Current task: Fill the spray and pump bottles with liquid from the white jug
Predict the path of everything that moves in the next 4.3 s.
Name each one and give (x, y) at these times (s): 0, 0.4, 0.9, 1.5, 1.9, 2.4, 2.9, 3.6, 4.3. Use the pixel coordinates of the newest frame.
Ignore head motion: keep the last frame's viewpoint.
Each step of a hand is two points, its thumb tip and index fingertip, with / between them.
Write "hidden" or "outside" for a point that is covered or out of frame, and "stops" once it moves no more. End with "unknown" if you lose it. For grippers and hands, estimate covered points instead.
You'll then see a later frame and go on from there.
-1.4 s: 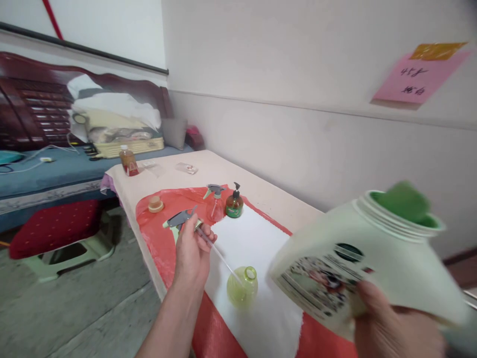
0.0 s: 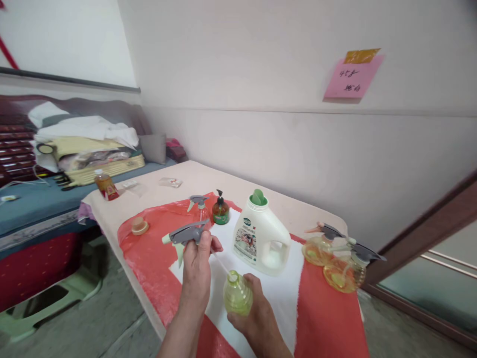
yellow-green ribbed spray bottle: (238, 294) (248, 293) (260, 291) (267, 315) (242, 289) (252, 302) (245, 293) (247, 302) (251, 299)
grey spray head with pale green trigger: (186, 236) (210, 236) (232, 241) (228, 239) (200, 238) (208, 236) (208, 238) (208, 231) (220, 237)
left hand: (206, 231)/(210, 238) (226, 238)/(234, 243) (249, 248)/(249, 254) (244, 247)/(249, 258) (221, 237)/(225, 246) (221, 236)/(225, 246) (226, 238)/(232, 247) (219, 237)/(228, 246) (236, 244)/(235, 248)
right hand: (237, 311)/(243, 278) (248, 313)/(248, 271) (254, 308)/(253, 261) (270, 303)/(248, 282) (234, 323)/(246, 271) (268, 282)/(234, 285) (234, 314)/(250, 273) (272, 325)/(240, 269) (242, 330)/(246, 266)

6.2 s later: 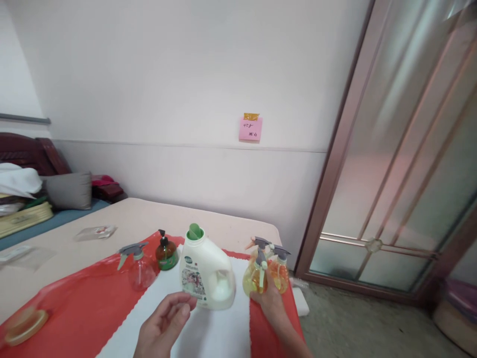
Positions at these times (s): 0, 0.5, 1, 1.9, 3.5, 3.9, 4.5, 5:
yellow-green ribbed spray bottle: (255, 280) (262, 291) (271, 303) (281, 303) stops
grey spray head with pale green trigger: (262, 259) (270, 265) (280, 274) (285, 279) stops
pink translucent spray bottle: (142, 272) (142, 272) (142, 272) (142, 272) (204, 331) (205, 334) (187, 350) (189, 354)
grey spray head with pinkish tube: (133, 251) (133, 251) (133, 251) (133, 251) (161, 278) (160, 292) (131, 307) (138, 304)
left hand: (188, 300)/(189, 298) (184, 300)/(184, 297) (178, 303)/(181, 299) (150, 295)/(153, 301) (195, 325)/(188, 289) (170, 289)/(185, 288) (148, 296)/(158, 302) (154, 296)/(165, 301)

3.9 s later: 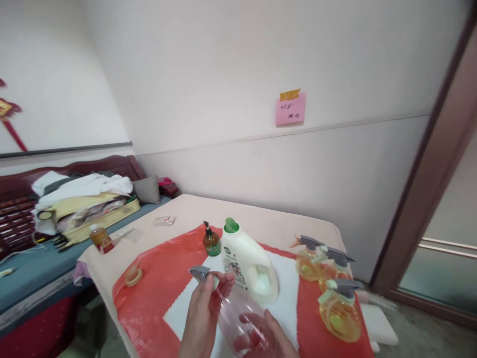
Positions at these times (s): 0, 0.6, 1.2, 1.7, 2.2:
pink translucent spray bottle: (242, 320) (229, 329) (231, 333) (231, 332) (220, 340)
grey spray head with pinkish tube: (201, 273) (182, 281) (186, 279) (125, 302) (120, 301)
left hand: (210, 273)/(223, 275) (195, 275)/(203, 281) (199, 276)/(209, 282) (136, 285)/(148, 287) (136, 285)/(147, 287)
right hand: (265, 307)/(246, 318) (257, 319)/(249, 306) outside/(244, 313) (233, 356)/(244, 317) (235, 345)/(248, 316)

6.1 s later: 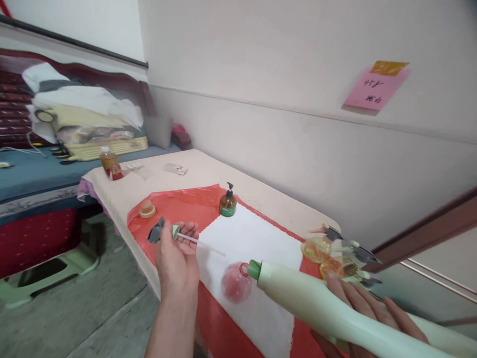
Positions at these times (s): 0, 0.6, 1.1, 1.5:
right hand: (320, 311)/(327, 281) (326, 310)/(322, 276) (324, 313)/(320, 274) (319, 313)/(323, 266)

